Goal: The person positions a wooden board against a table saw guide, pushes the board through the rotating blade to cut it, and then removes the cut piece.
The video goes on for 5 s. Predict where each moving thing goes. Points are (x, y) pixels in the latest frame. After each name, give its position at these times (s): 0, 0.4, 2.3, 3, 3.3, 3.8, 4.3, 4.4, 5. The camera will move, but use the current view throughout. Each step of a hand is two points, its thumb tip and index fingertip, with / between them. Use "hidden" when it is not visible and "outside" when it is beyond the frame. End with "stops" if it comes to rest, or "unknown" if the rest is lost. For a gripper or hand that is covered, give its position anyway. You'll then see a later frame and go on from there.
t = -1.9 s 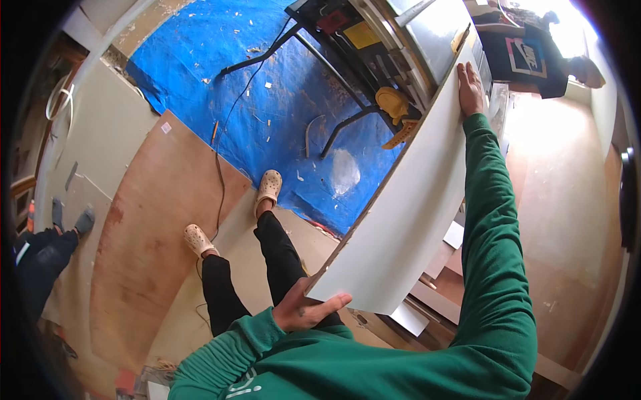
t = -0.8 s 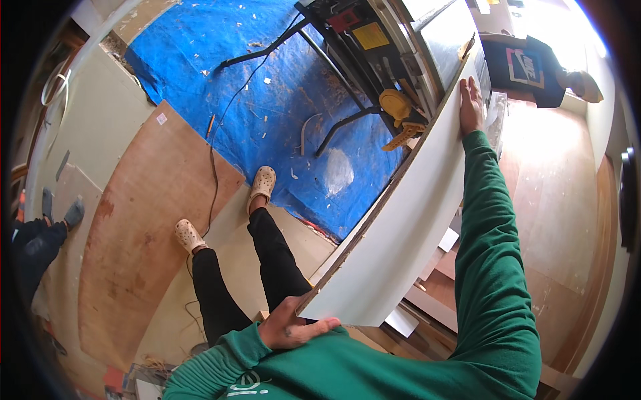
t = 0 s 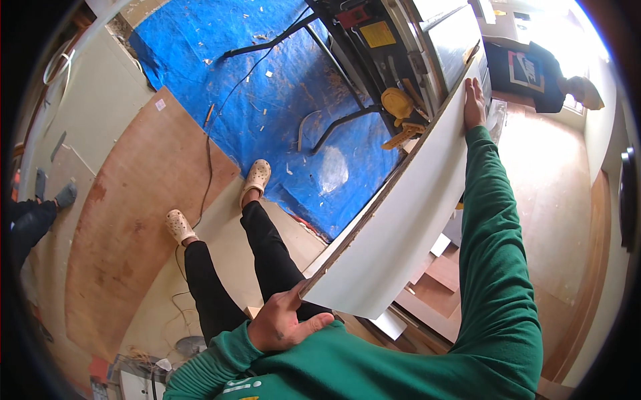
white laminated wooden board: (423, 195) (427, 206) (435, 200) (427, 188) stops
left hand: (331, 319)/(326, 280) (331, 312)/(330, 280) (321, 313)/(328, 268) (343, 314)/(342, 270) (346, 305)/(345, 280) stops
right hand: (468, 80)/(475, 77) (476, 95)/(478, 78) (477, 88)/(477, 75) (464, 80)/(471, 73) stops

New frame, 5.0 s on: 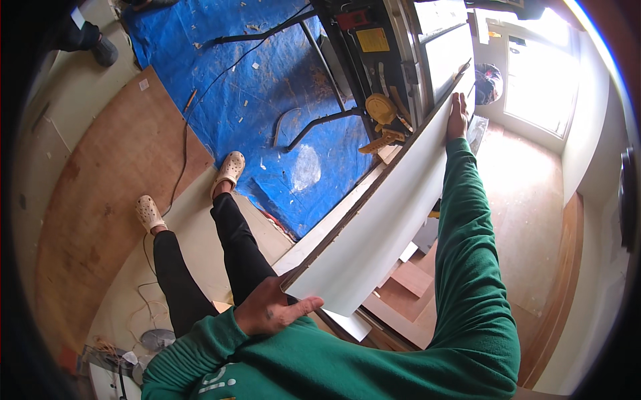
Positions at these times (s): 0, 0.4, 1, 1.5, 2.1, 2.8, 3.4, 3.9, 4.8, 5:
white laminated wooden board: (407, 197) (408, 198) (410, 203) (410, 201) (420, 197) (413, 202) (407, 202) stops
left hand: (321, 302)/(320, 279) (331, 307)/(334, 282) (331, 302)/(332, 283) (332, 302)/(332, 284) (337, 308)/(339, 283) (338, 311)/(341, 282) (332, 297)/(333, 290) (331, 297)/(331, 296) (331, 296)/(333, 289) (330, 296)/(332, 289)

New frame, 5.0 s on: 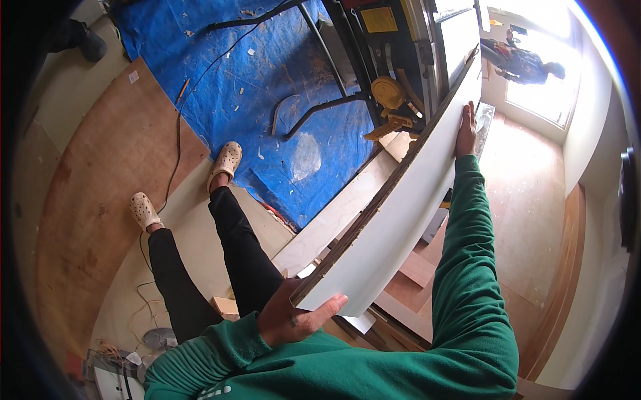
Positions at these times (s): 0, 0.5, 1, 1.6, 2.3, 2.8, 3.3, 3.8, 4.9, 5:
white laminated wooden board: (418, 194) (418, 194) (417, 193) (415, 194) (414, 194) (413, 197) (416, 200) (410, 195) (413, 156) (421, 151)
left hand: (342, 300)/(343, 290) (343, 302)/(345, 288) (343, 300)/(344, 290) (338, 304)/(337, 296) (335, 307)/(335, 297) (334, 309)/(332, 298) (335, 312)/(331, 303) (324, 305)/(323, 292) (263, 289)/(264, 282) (264, 287)/(263, 274)
right hand: (464, 108)/(468, 101) (466, 107)/(470, 101) (465, 107)/(469, 101) (464, 109)/(468, 103) (462, 109)/(466, 103) (463, 112)/(467, 104) (462, 113)/(467, 105) (463, 113)/(468, 106) (426, 210)/(405, 197) (429, 210)/(407, 195)

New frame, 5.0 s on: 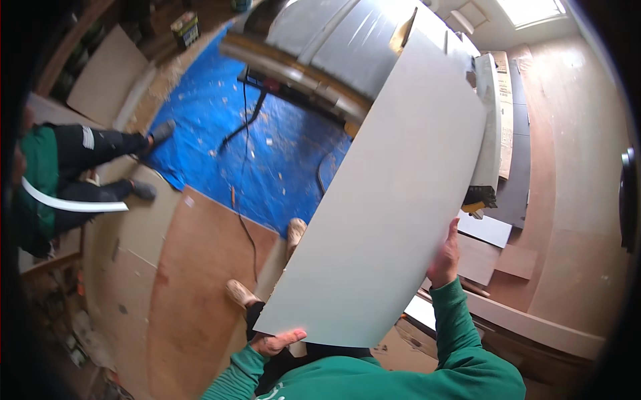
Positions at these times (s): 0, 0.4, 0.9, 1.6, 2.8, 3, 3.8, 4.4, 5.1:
white laminated wooden board: (396, 180) (402, 148) (442, 66) (487, 100) (485, 163) stops
yellow saw adjustment handwheel: (352, 129) hidden hidden hidden (361, 133) (376, 136) (379, 136) (375, 131) (372, 131)
left hand: (301, 333)/(302, 323) (306, 337)/(303, 324) (480, 190)/(478, 177) (521, 201)/(533, 134) (377, 139)/(367, 114) (390, 139)/(379, 119) (377, 135)/(373, 112) (381, 136)/(369, 110) (374, 139)/(371, 119)
right hand: (457, 220)/(433, 215) (467, 176)/(437, 170) (463, 70)/(438, 83) (493, 109)/(473, 100) (388, 130)/(376, 123) (393, 134)/(379, 126) (405, 133)/(392, 125) (398, 135)/(385, 125) (394, 142)/(382, 131)

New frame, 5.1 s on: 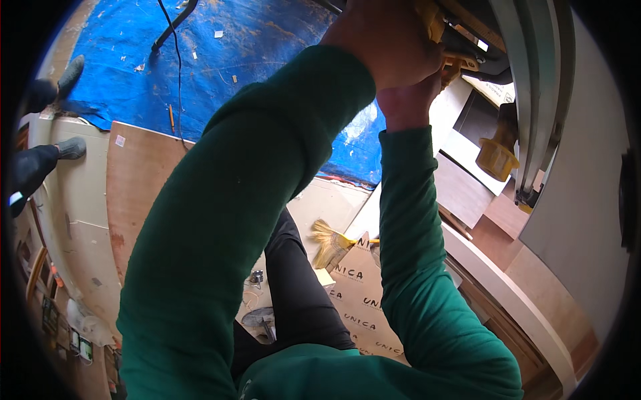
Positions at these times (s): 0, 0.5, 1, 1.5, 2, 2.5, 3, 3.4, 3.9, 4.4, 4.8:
white laminated wooden board: (586, 180) (586, 180) (586, 180) hidden hidden (466, 92) (448, 121) (446, 135) (468, 172) (477, 186) (478, 190)
yellow saw adjustment handwheel: (431, 22) hidden hidden hidden hidden hidden hidden (392, 13) stops
left hand: (419, 36)/outside (406, 53)/(402, 28) unknown
right hand: (436, 48)/(414, 23) (383, 40)/(358, 27) (429, 207)/(410, 197) unknown

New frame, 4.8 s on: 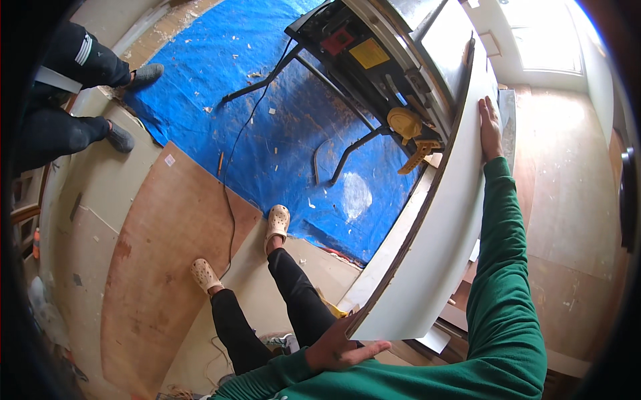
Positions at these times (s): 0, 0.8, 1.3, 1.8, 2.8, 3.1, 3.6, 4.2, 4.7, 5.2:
white laminated wooden board: (448, 212) (445, 214) (441, 222) (439, 220) (442, 221) (442, 223) (434, 230) (433, 227) (439, 206) (466, 210)
left hand: (385, 344)/(388, 328) (375, 351)/(378, 338) (366, 364)/(368, 342) (359, 361)/(363, 339) (366, 358)/(370, 332) (366, 358)/(369, 331) (378, 343)/(373, 306) (377, 332)/(360, 271) (352, 342)/(344, 301) (343, 350)/(327, 301)
right hand: (480, 111)/(479, 96) (476, 111)/(479, 98) (475, 113)/(482, 105) (473, 125)/(471, 106) (478, 113)/(483, 103) unknown

